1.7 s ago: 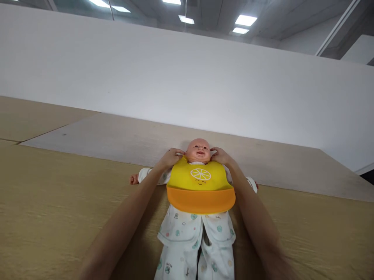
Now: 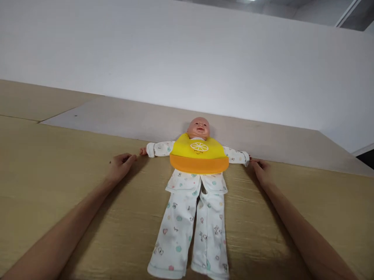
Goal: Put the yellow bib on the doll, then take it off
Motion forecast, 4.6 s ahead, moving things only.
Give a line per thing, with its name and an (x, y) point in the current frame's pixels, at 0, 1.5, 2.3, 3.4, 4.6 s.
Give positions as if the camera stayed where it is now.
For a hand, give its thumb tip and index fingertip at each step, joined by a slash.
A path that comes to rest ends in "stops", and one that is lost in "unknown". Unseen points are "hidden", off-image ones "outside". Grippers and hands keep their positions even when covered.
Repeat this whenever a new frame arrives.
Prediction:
left hand: (137, 157)/(135, 163) (137, 156)/(140, 155) (138, 157)/(143, 150) stops

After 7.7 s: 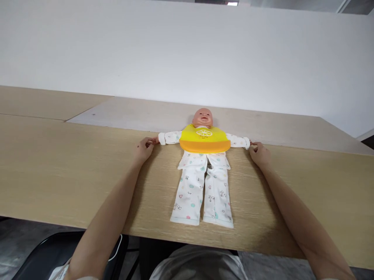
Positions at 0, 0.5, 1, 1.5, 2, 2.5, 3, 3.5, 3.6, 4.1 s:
left hand: (152, 145)/(155, 141) (165, 146)/(162, 151) (168, 151)/(166, 154) (168, 151)/(166, 154) (168, 151)/(167, 154) (168, 151)/(167, 153) (169, 151)/(168, 154) (169, 147)/(165, 153) (167, 135)/(162, 142) (188, 119)/(186, 120)
right hand: (251, 147)/(252, 145) (242, 152)/(243, 153) (239, 153)/(241, 156) (239, 153)/(242, 157) (239, 153)/(242, 158) (239, 153)/(241, 158) (239, 153)/(241, 158) (240, 151)/(244, 156) (243, 143)/(248, 148) (218, 120)/(220, 122)

